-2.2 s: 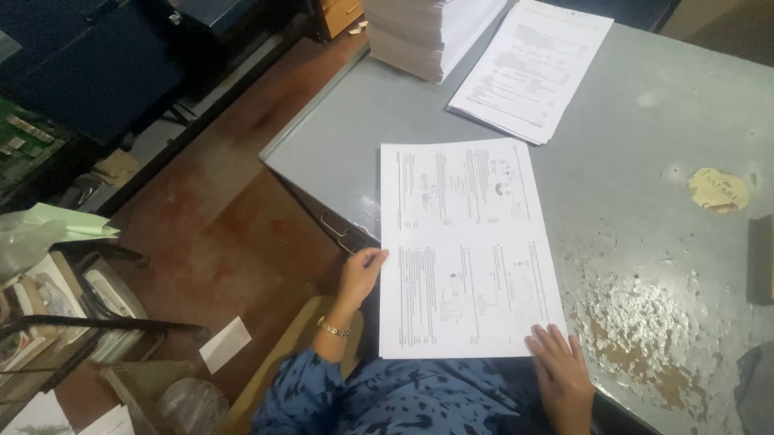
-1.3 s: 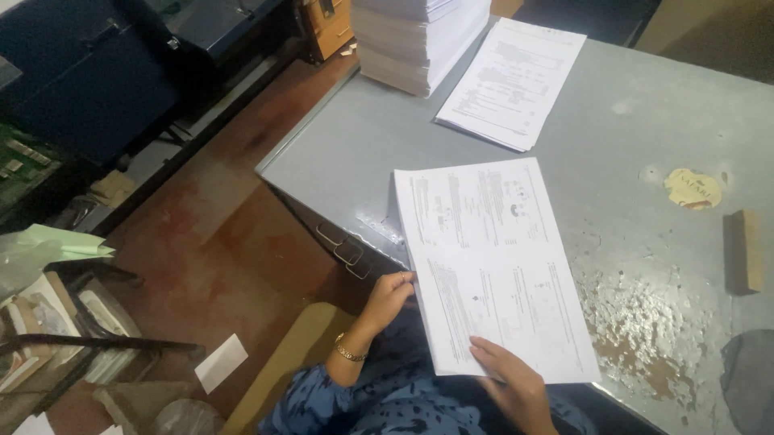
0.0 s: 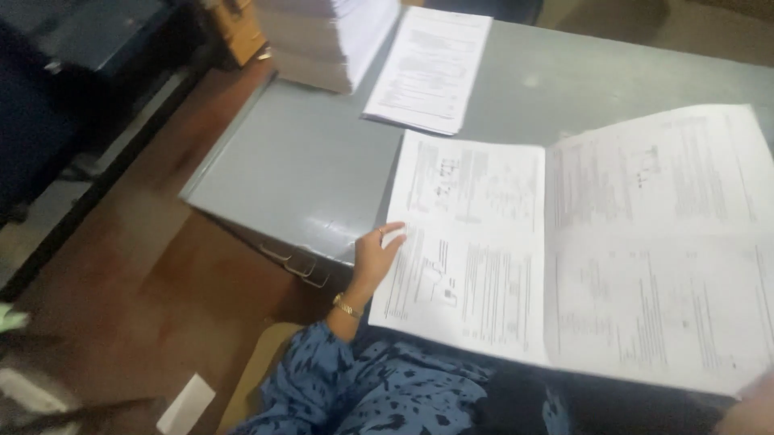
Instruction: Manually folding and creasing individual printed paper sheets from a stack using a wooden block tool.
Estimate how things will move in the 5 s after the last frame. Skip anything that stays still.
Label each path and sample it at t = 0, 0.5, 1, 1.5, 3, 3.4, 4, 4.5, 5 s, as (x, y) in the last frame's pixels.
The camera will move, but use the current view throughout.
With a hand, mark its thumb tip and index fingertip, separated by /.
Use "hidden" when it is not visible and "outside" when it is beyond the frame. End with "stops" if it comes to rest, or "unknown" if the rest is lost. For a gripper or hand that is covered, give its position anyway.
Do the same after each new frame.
large printed paper sheet: (550, 251) (573, 248) (575, 249) (506, 236) (493, 230) (501, 222) stops
left hand: (404, 239)/(402, 225) (500, 278)/(501, 235) (566, 278)/(572, 244) (510, 248)/(528, 253) (417, 217)/(418, 203) (424, 213)/(426, 203) stops

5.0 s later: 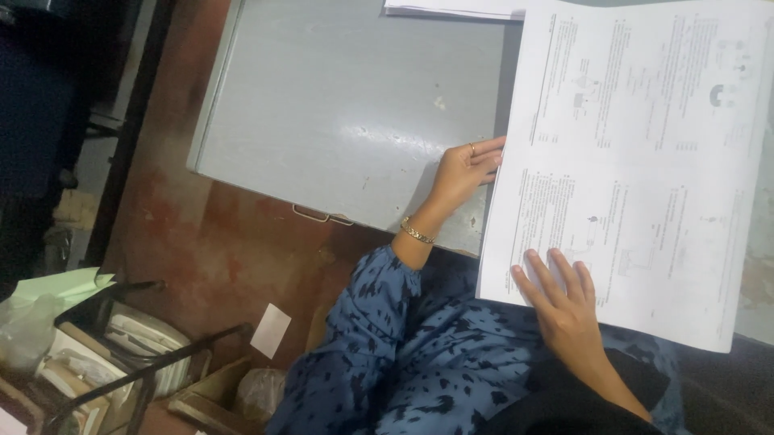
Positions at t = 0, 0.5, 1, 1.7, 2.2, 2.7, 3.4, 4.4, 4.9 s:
large printed paper sheet: (626, 167) (627, 167) (627, 167) (627, 168) (627, 166) (627, 166) (626, 165) (597, 165) (579, 176)
left hand: (501, 158)/(504, 139) (500, 158)/(505, 138) (501, 157)/(507, 139) (512, 156)/(508, 143) (509, 158)/(506, 142) (509, 158)/(506, 143) (509, 159)/(506, 142) (484, 145)/(479, 133) (475, 148)/(460, 135)
right hand: (551, 294)/(516, 269) (548, 293)/(515, 269) (547, 294)/(516, 269) (544, 295)/(515, 270) (545, 295)/(515, 271) (550, 295)/(515, 271) (553, 295)/(515, 270) (698, 235)/(712, 211) (618, 230)/(639, 192)

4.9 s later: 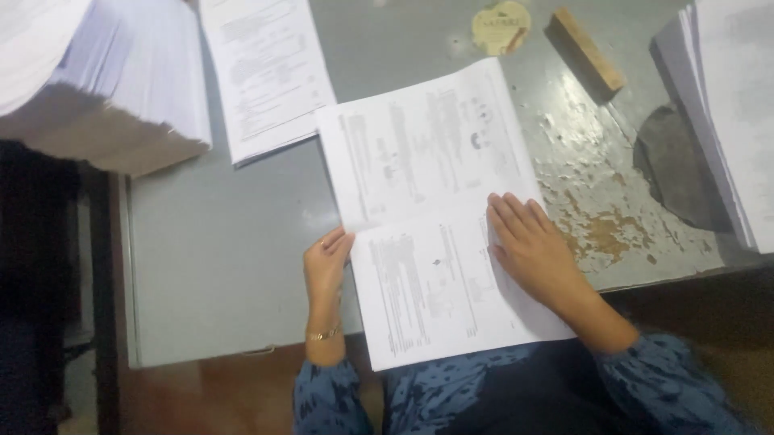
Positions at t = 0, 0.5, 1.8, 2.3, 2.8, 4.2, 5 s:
large printed paper sheet: (441, 217) (436, 217) (461, 204) (457, 199) (457, 205) (457, 207) (451, 212)
left hand: (353, 235)/(342, 228) (341, 246)/(330, 240) (362, 231)/(356, 224) (362, 230)/(359, 219) (368, 237)/(355, 217) (355, 223)/(354, 224) (355, 229)/(350, 221)
right hand: (494, 245)/(487, 211) (511, 245)/(515, 213) unknown

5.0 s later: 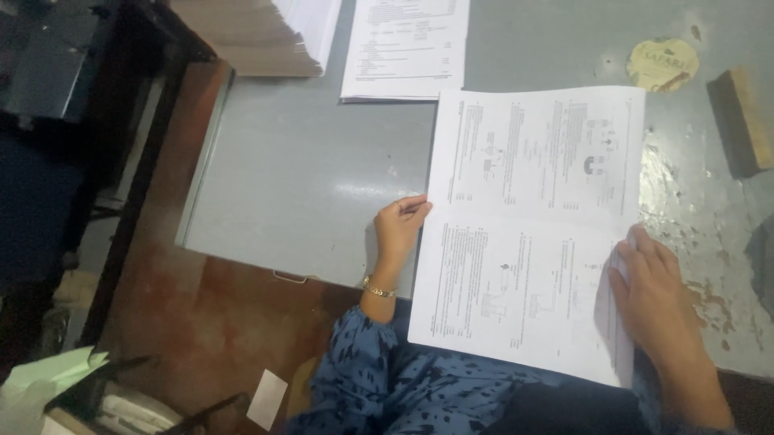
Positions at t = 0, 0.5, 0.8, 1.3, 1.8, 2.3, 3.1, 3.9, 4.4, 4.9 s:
large printed paper sheet: (532, 227) (529, 226) (537, 225) (542, 223) (545, 222) (546, 222) (523, 216) (513, 173) stops
left hand: (430, 207)/(426, 197) (428, 206)/(426, 199) (432, 207)/(432, 199) (442, 212)/(435, 197) (444, 216)/(435, 202) (445, 217)/(436, 204) (429, 210)/(416, 191) (419, 167)/(410, 149) (420, 170)/(415, 151) (422, 169)/(412, 145)
right hand: (612, 270)/(621, 244) (613, 268)/(621, 242) (621, 271)/(630, 244) (627, 270)/(637, 246) (628, 271)/(639, 246) (631, 270)/(641, 244) (604, 257)/(615, 243) (592, 206)/(600, 193) stops

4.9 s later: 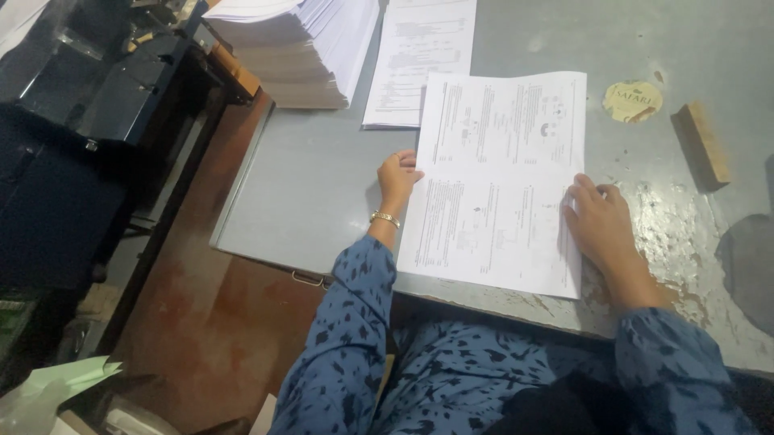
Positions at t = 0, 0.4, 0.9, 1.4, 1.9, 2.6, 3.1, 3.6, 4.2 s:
large printed paper sheet: (498, 179) (499, 181) (496, 180) (496, 177) (496, 173) (494, 175) (496, 173) (494, 176) (508, 144)
left hand: (422, 174)/(414, 154) (460, 181)/(454, 172) (535, 200)/(561, 189) (561, 202)/(577, 180) (562, 198)/(576, 175) (576, 214)/(573, 180) (579, 217)/(572, 178) (578, 238)/(571, 180) (584, 210)/(582, 146)
right hand: (566, 202)/(568, 192) (564, 205)/(568, 193) (564, 205)/(569, 192) (574, 210)/(574, 199) (582, 197)/(577, 182) (588, 222)/(585, 208) (581, 189)/(580, 188) (580, 236)/(580, 236) (587, 167)/(587, 169)

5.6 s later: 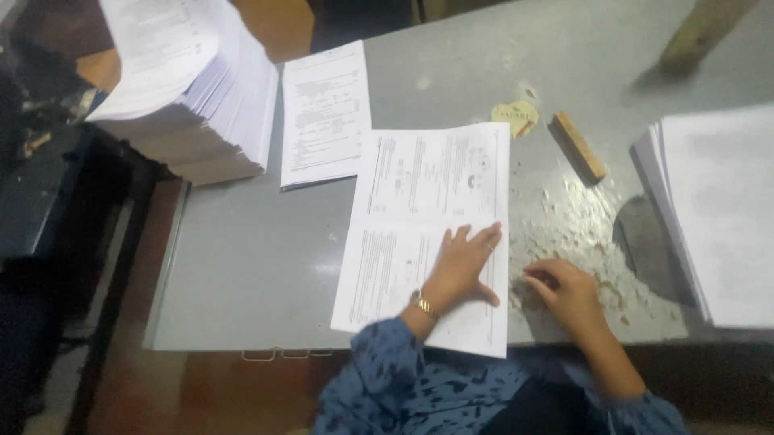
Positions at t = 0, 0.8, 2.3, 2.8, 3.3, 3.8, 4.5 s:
large printed paper sheet: (427, 233) (428, 251) (432, 247) (431, 251) stops
left hand: (498, 309)/(500, 235) (514, 312)/(501, 258) (510, 296)/(498, 252) (511, 316)/(500, 266) (505, 325)/(500, 281) (508, 322)/(504, 286) (495, 323)/(496, 289)
right hand: (526, 280)/(528, 271) (519, 214)/(519, 220) (521, 152)/(521, 159) (530, 149)/(528, 148) (508, 272)/(507, 272) (524, 250)/(518, 254) (510, 278)/(506, 283)

